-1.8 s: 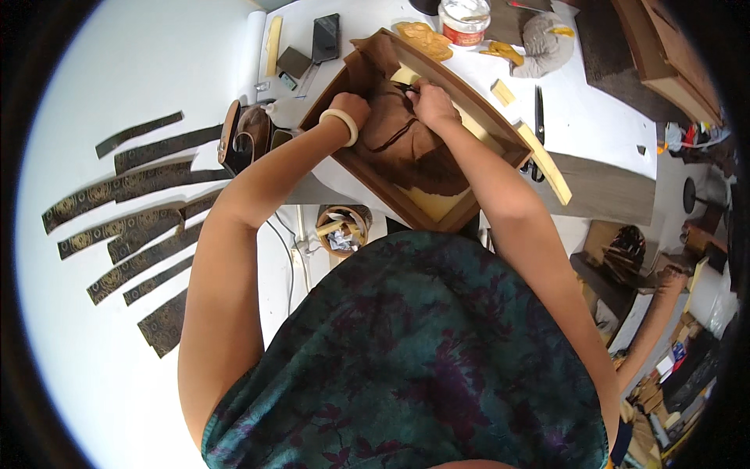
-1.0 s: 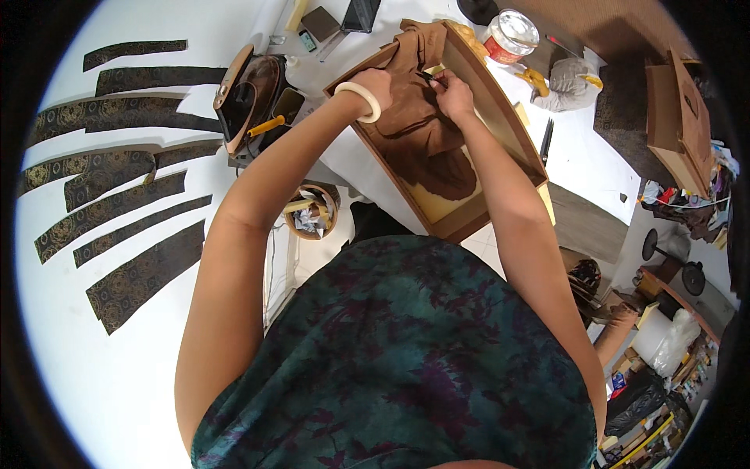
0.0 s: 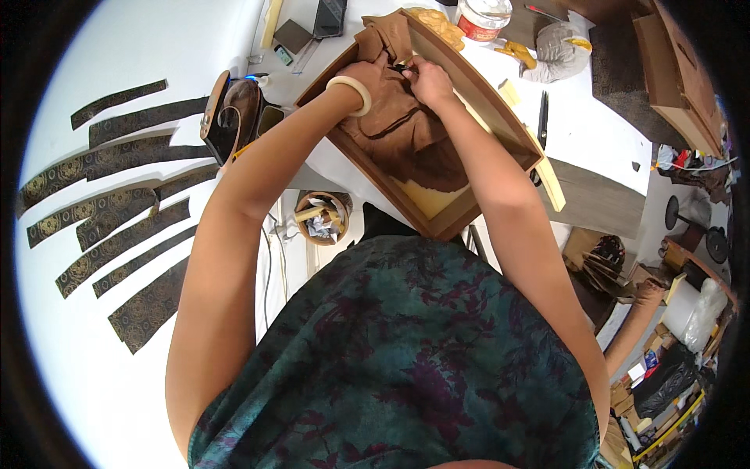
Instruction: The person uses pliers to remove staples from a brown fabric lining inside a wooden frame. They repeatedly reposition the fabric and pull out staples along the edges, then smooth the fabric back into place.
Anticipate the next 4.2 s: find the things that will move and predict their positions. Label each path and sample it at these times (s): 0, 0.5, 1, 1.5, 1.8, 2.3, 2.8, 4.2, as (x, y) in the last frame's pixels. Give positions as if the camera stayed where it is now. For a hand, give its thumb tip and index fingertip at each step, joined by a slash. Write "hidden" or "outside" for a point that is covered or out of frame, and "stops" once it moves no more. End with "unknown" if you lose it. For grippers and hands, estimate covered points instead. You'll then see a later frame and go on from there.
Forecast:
brown fabric lining: (407, 121) (407, 120) (405, 121) (404, 122) (404, 121) (404, 121) (405, 122) (376, 112)
left hand: (370, 79)/(379, 55) (369, 85)/(382, 52) (373, 85)/(383, 54) (370, 86)/(381, 54) (366, 86)/(377, 55) (365, 87)/(375, 59) (363, 88)/(372, 60) (342, 85)/(361, 58)
right hand: (407, 72)/(413, 67) (403, 71)/(407, 65) (407, 71)/(411, 68) (399, 74)/(403, 68) (399, 70)/(403, 66) (401, 70)/(405, 67) (394, 74)/(399, 67) (374, 73)/(376, 68)

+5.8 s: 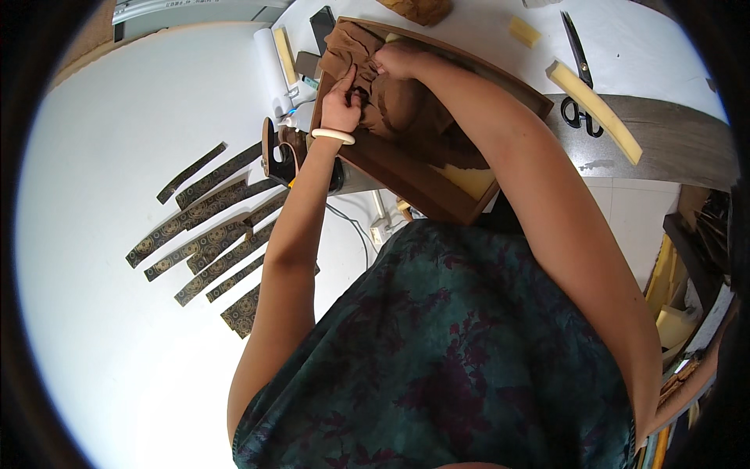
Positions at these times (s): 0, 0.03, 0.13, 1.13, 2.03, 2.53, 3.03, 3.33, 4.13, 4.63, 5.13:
left hand: (354, 96)/(355, 67) (354, 96)/(355, 67) (352, 95)/(354, 67) (348, 96)/(350, 69) (365, 121)/(364, 117) (361, 114)/(361, 106) (355, 109)/(352, 110) (349, 116)/(346, 117) (366, 118)/(371, 106) (356, 109)/(357, 96) (356, 111)/(359, 97)
right hand: (382, 73)/(383, 66) (383, 73)/(383, 66) (384, 72)/(385, 65) (381, 85)/(378, 76) (380, 85)/(380, 74) (381, 88)/(380, 75) (378, 93)/(380, 81) (378, 91)/(381, 78) (373, 90)/(377, 77) (380, 86)/(377, 75) (378, 89)/(378, 81)

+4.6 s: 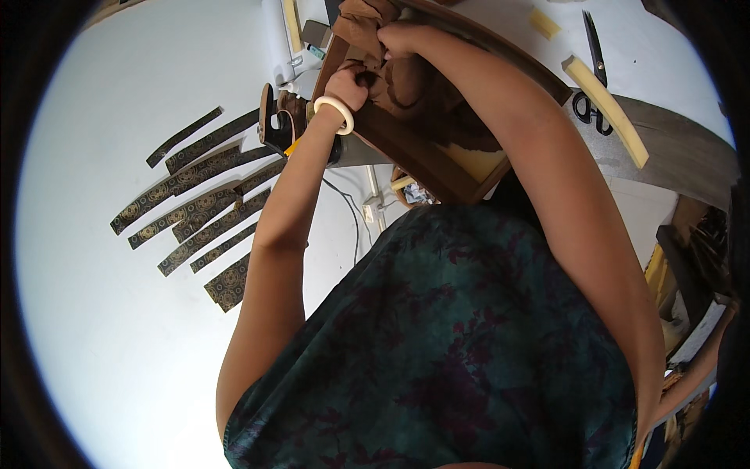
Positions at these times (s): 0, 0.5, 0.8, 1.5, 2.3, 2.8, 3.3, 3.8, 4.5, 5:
brown wooden box frame: (439, 91) (439, 91) (439, 91) (439, 91) (439, 91) (439, 91) (439, 91) (439, 91) (436, 88) (423, 91)
brown fabric lining: (416, 84) (416, 88) (417, 88) (416, 89) (418, 90) (422, 91) (421, 91) (424, 93) (434, 77) (399, 84)
small black pliers: hidden hidden hidden hidden hidden hidden hidden hidden (458, 12) (470, 50)
left hand: (362, 80)/(364, 67) (361, 82)/(366, 68) (361, 81)/(367, 68) (358, 82)/(361, 68) (352, 85)/(357, 71) (346, 86)/(351, 72) (378, 110)/(379, 104) (357, 93)/(356, 88) (472, 146)/(467, 129) (394, 118)/(387, 115)
right hand: (388, 60)/(387, 48) (386, 62)/(386, 55) (383, 60)/(385, 54) (383, 70)/(382, 58) (384, 76)/(380, 69) (391, 70)/(382, 64) (370, 69)/(383, 68) (392, 72)/(401, 59) (470, 16)/(469, 36) (468, 50)/(474, 56)

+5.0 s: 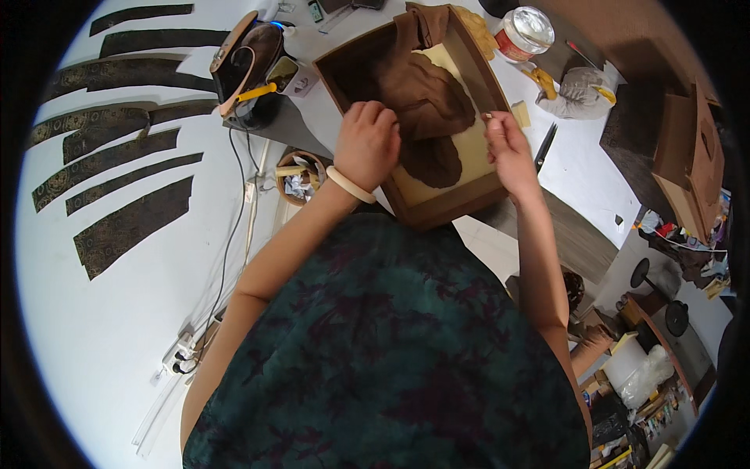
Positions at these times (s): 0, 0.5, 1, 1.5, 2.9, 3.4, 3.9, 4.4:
brown wooden box frame: (416, 115) (426, 114) (416, 121) (439, 135) (429, 140) stops
brown fabric lining: (422, 106) (427, 109) (423, 113) (440, 128) (437, 127) stops
small black pliers: (487, 117) (498, 91) (483, 175) (446, 217) (486, 103) stops
left hand: (395, 128)/(393, 123) (379, 156)/(363, 129) (330, 103)/(352, 75) (397, 63)/(415, 51) (511, 100)/(512, 104) (509, 92)/(514, 101) (512, 87)/(514, 93) (512, 95)/(515, 103)
right hand: (491, 119)/(483, 121) (489, 94)/(497, 91) (475, 176)/(483, 177) (439, 212)/(449, 218) (486, 111)/(490, 112) (487, 112)/(486, 110) (488, 112)/(490, 114) (479, 107)/(486, 112)

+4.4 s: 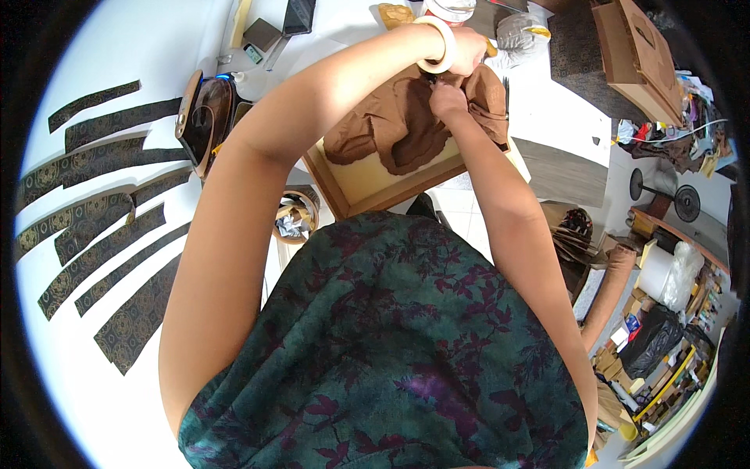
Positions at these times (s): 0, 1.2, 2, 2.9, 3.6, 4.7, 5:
small black pliers: (432, 81) (425, 76) (422, 76) (414, 73) (411, 71) stops
left hand: (457, 64)/(462, 70) (460, 57)/(466, 64) (462, 55)/(468, 62) (464, 52)/(458, 50) (473, 51)/(464, 48) (468, 41)/(459, 40) (469, 40)/(461, 38)
right hand: (431, 88)/(439, 90) (428, 79)/(432, 77) (427, 83)/(430, 81) (419, 79)/(424, 75) (419, 68)/(418, 62) (418, 72)/(421, 69) (417, 72)/(422, 69)

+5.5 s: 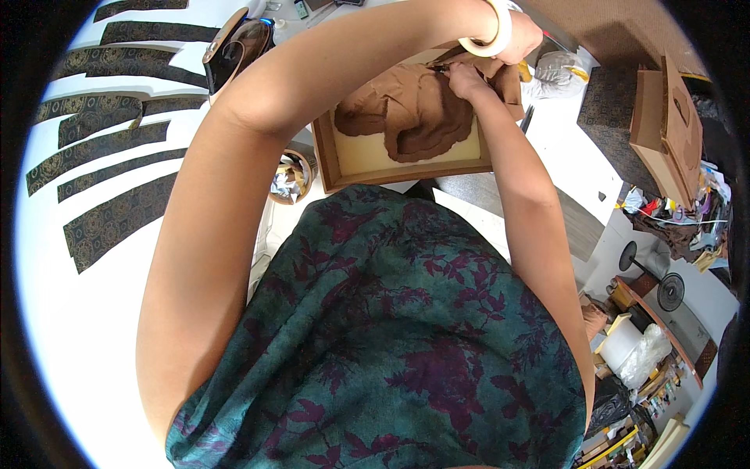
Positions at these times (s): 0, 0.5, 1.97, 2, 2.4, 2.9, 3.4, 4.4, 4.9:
brown fabric lining: (407, 107) (407, 107) (404, 108) (406, 108) (404, 109) (408, 111) (417, 109) (423, 106) (419, 114)
small black pliers: (441, 69) (441, 70) (429, 70) (431, 71) (425, 72) (432, 73) (518, 82) (509, 133) (508, 156)
left hand: (512, 56)/(507, 52) (512, 54)/(506, 52) (526, 63)/(515, 45) (526, 63)/(515, 44) (533, 66)/(528, 49) (520, 41)/(515, 36) (451, 28)/(465, 5) (397, 121)/(398, 89) (317, 102)/(317, 87)
right hand: (448, 72)/(452, 73) (443, 73)/(447, 74) (443, 75)/(441, 72) (441, 75)/(440, 73) (436, 76)/(435, 75) (439, 78)/(442, 77) (500, 89)/(514, 87) (501, 127)/(508, 129) (504, 155)/(507, 156)

